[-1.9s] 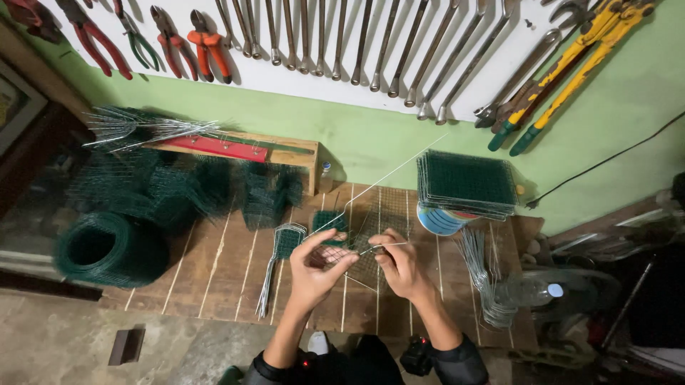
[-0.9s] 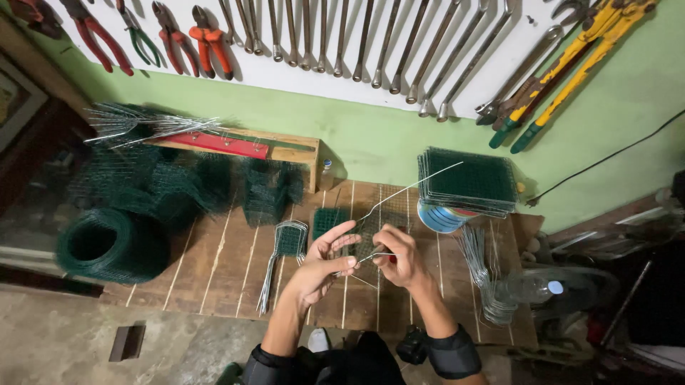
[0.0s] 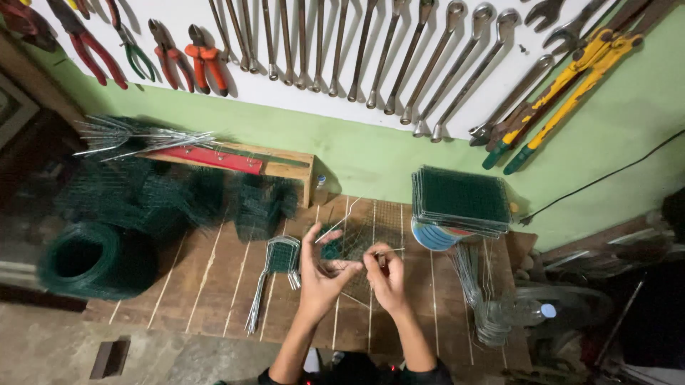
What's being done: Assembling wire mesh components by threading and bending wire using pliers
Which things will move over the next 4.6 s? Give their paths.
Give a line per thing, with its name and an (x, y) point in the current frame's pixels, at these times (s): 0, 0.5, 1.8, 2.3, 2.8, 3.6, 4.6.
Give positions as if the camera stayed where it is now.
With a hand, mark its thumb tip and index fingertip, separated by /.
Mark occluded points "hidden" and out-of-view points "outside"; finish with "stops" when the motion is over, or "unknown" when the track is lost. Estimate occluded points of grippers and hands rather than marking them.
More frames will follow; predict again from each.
bent silver wire frame: (345, 241) (367, 255) stops
small wire mesh piece: (346, 255) (367, 258) (371, 252) stops
red-handled pliers: (382, 262) (397, 243) (416, 248) (416, 255) (416, 263) (412, 266) (409, 267)
left hand: (355, 265)/(319, 225) (351, 247)/(351, 239) (351, 249)/(350, 242) (358, 256)/(345, 235) (357, 257)/(344, 237) (353, 260)/(348, 244) (355, 266)/(346, 247)
right hand: (368, 258)/(367, 258) (382, 246)/(387, 251) (398, 244)/(401, 236) (396, 247)/(400, 245) (402, 247)/(404, 247) (396, 252)/(400, 250) (405, 249)/(397, 247)

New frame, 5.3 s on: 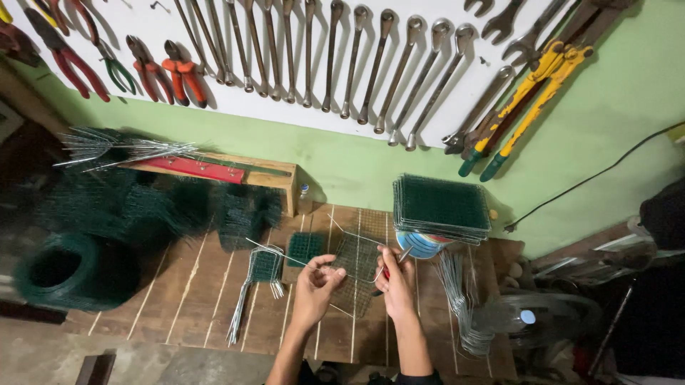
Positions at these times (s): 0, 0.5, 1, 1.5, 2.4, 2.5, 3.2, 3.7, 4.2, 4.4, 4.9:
bent silver wire frame: (349, 257) (338, 255) (340, 247) (337, 247) (338, 245) (338, 245) (339, 245) (335, 247) (332, 245) stops
small wire mesh piece: (354, 260) (349, 257) (348, 247) (347, 247) (343, 247) (343, 247) (343, 248) (338, 248) stops
red-handled pliers: (390, 273) (380, 267) (383, 263) (379, 265) (381, 278) (381, 276) (381, 280) (378, 280) (372, 282) (360, 284) (374, 279)
left hand: (341, 273)/(335, 259) (335, 271)/(332, 259) (333, 264)/(332, 253) (332, 262)/(329, 252) (329, 264)/(324, 252) (331, 264)/(325, 252) (343, 269)/(329, 254) (341, 268)/(325, 255) (338, 267)/(322, 258) (336, 268)/(318, 259) (339, 271)/(319, 267)
right hand: (386, 250)/(378, 250) (376, 241)/(373, 254) (372, 256)/(376, 242) (362, 262)/(374, 237) (362, 271)/(364, 261) (361, 270)/(364, 260) (359, 274)/(359, 269) (354, 273)/(359, 267) (353, 269)/(368, 263) (358, 280)/(355, 269) (355, 269)/(351, 271)

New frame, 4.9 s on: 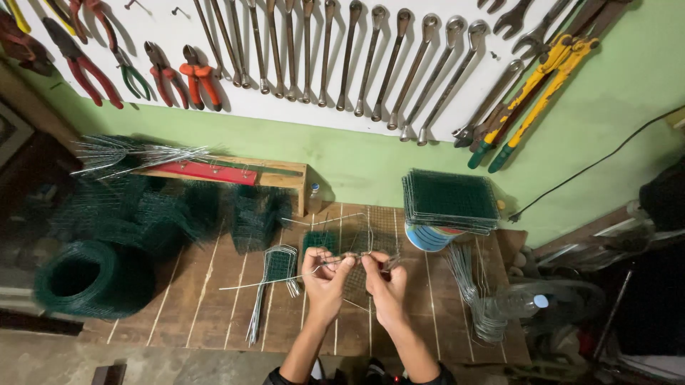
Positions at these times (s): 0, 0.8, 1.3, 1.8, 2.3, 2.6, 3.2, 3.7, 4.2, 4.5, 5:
red-handled pliers: (384, 267) (367, 273) (362, 271) (365, 273) (379, 267) (377, 267) (385, 271) (384, 269) (372, 270) (373, 269) (381, 261)

